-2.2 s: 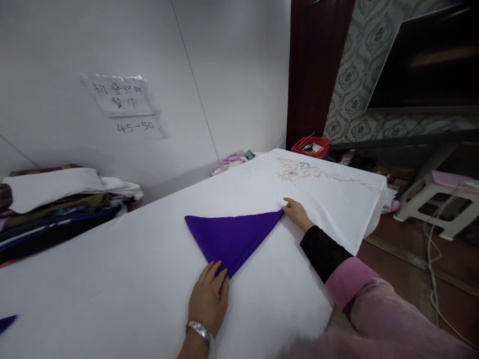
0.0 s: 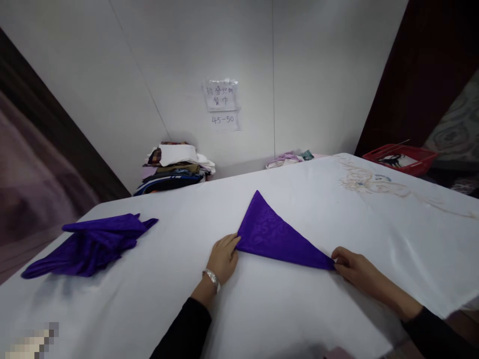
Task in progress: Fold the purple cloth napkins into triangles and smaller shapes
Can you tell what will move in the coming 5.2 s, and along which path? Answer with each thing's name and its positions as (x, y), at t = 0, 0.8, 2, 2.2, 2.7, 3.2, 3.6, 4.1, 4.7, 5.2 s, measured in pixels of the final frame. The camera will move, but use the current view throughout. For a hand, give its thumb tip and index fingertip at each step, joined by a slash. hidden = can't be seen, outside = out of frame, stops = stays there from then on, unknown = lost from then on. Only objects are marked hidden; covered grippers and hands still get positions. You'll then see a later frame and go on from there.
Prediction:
left hand: (232, 250)/(242, 236) (229, 246)/(237, 241) (293, 261)/(289, 238) (292, 259)/(288, 239) (290, 259)/(288, 239) (291, 259)/(288, 239) (290, 259)/(288, 238) (293, 260)/(288, 243) (289, 257)/(288, 238) (289, 258)/(288, 238)
right hand: (337, 265)/(334, 265) (338, 267)/(336, 269) (244, 215)/(247, 202) (243, 213)/(245, 202) (243, 207)/(245, 198) (244, 201)/(246, 194) (238, 232)/(234, 216) (232, 249)/(223, 231) (235, 216)/(235, 204) (240, 207)/(242, 196)

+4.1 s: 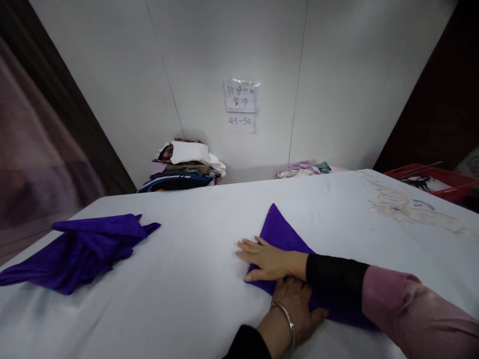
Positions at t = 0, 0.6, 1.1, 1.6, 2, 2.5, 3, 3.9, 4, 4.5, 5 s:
purple cloth napkin: (301, 274) (298, 259) (297, 254) (297, 254) (288, 253) (291, 253) (297, 255) (296, 251) (296, 252) (295, 251) (294, 260)
left hand: (330, 310)/(316, 279) (323, 305)/(318, 273) (324, 306)/(317, 273) (322, 305)/(317, 273) (325, 305)/(321, 269) unknown
right hand: (248, 281)/(236, 252) (251, 234)/(249, 217) (256, 222)/(257, 208) (260, 216)/(261, 206) (303, 288)/(296, 255) (360, 344)/(347, 294) (404, 356)/(396, 305) (401, 328)/(380, 313) (402, 324)/(380, 311) (409, 332)/(381, 311) (401, 346)/(372, 326)

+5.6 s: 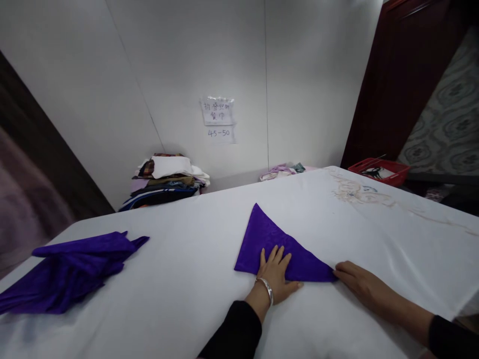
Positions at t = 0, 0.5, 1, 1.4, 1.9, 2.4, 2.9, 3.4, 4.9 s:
purple cloth napkin: (274, 246) (278, 249) (282, 253) (286, 260) (281, 243) (275, 247) stops
left hand: (304, 285)/(292, 254) (302, 285)/(294, 257) (299, 295)/(296, 265) (275, 296)/(283, 275) (247, 280)/(252, 267) (245, 275)/(248, 264) (246, 273)/(248, 271) (246, 271)/(248, 278) (240, 285)/(238, 278)

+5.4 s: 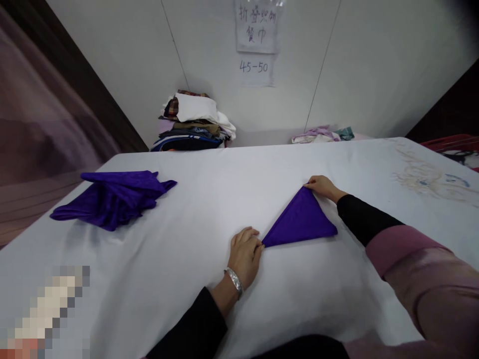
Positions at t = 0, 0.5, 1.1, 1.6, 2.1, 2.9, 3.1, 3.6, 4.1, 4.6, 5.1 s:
purple cloth napkin: (302, 221) (300, 222) (298, 222) (302, 216) (302, 216) (302, 216) (303, 216) (302, 215) (277, 182) (262, 220) (257, 221)
left hand: (260, 245)/(264, 248) (259, 244)/(263, 247) (258, 243)/(264, 237) (304, 237)/(293, 214) unknown
right hand: (304, 185)/(308, 187) (304, 184)/(307, 186) (303, 184)/(305, 185) (303, 184)/(305, 185) (303, 180)/(303, 177) (295, 195)/(291, 184) (305, 179)/(300, 172) (307, 190)/(298, 191) (323, 166)/(312, 170) (318, 228)/(307, 221) (327, 227)/(316, 221)

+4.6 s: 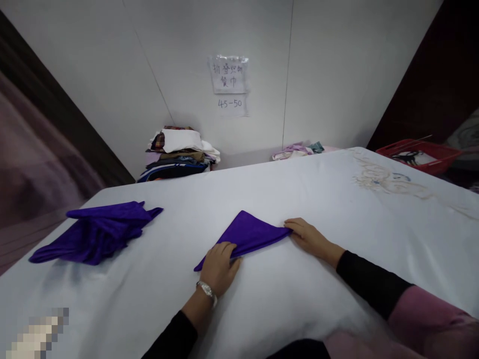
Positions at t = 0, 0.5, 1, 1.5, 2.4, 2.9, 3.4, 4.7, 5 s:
purple cloth napkin: (244, 233) (240, 235) (239, 234) (239, 235) (238, 236) (239, 236) (239, 236) (260, 238) (259, 239)
left hand: (239, 257)/(239, 247) (284, 237)/(283, 230) (282, 232)/(283, 230) (285, 234)/(283, 230) (283, 232)/(283, 233) (283, 232)/(284, 233) (285, 235)/(288, 233) (221, 271)/(223, 257) (214, 272)/(218, 262)
right hand: (293, 233)/(283, 228) (301, 231)/(292, 227) (293, 233)/(292, 234) (295, 235)/(295, 236) (288, 230)/(290, 226) (292, 231)/(292, 225) (291, 227)/(291, 224) (305, 232)/(297, 230) (306, 235)/(299, 238)

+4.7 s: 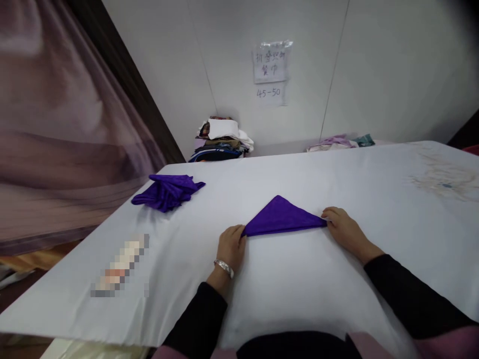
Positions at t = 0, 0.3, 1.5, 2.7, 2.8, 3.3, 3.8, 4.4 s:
left hand: (245, 236)/(247, 226) (239, 235)/(243, 230) (253, 230)/(257, 221) (282, 240)/(279, 218) (284, 240)/(277, 219) unknown
right hand: (330, 222)/(321, 219) (330, 224)/(321, 226) (334, 228)/(320, 227) (264, 229)/(266, 211) (273, 230)/(276, 212) (310, 234)/(312, 215) (260, 223)/(261, 205) (278, 215)/(280, 200)

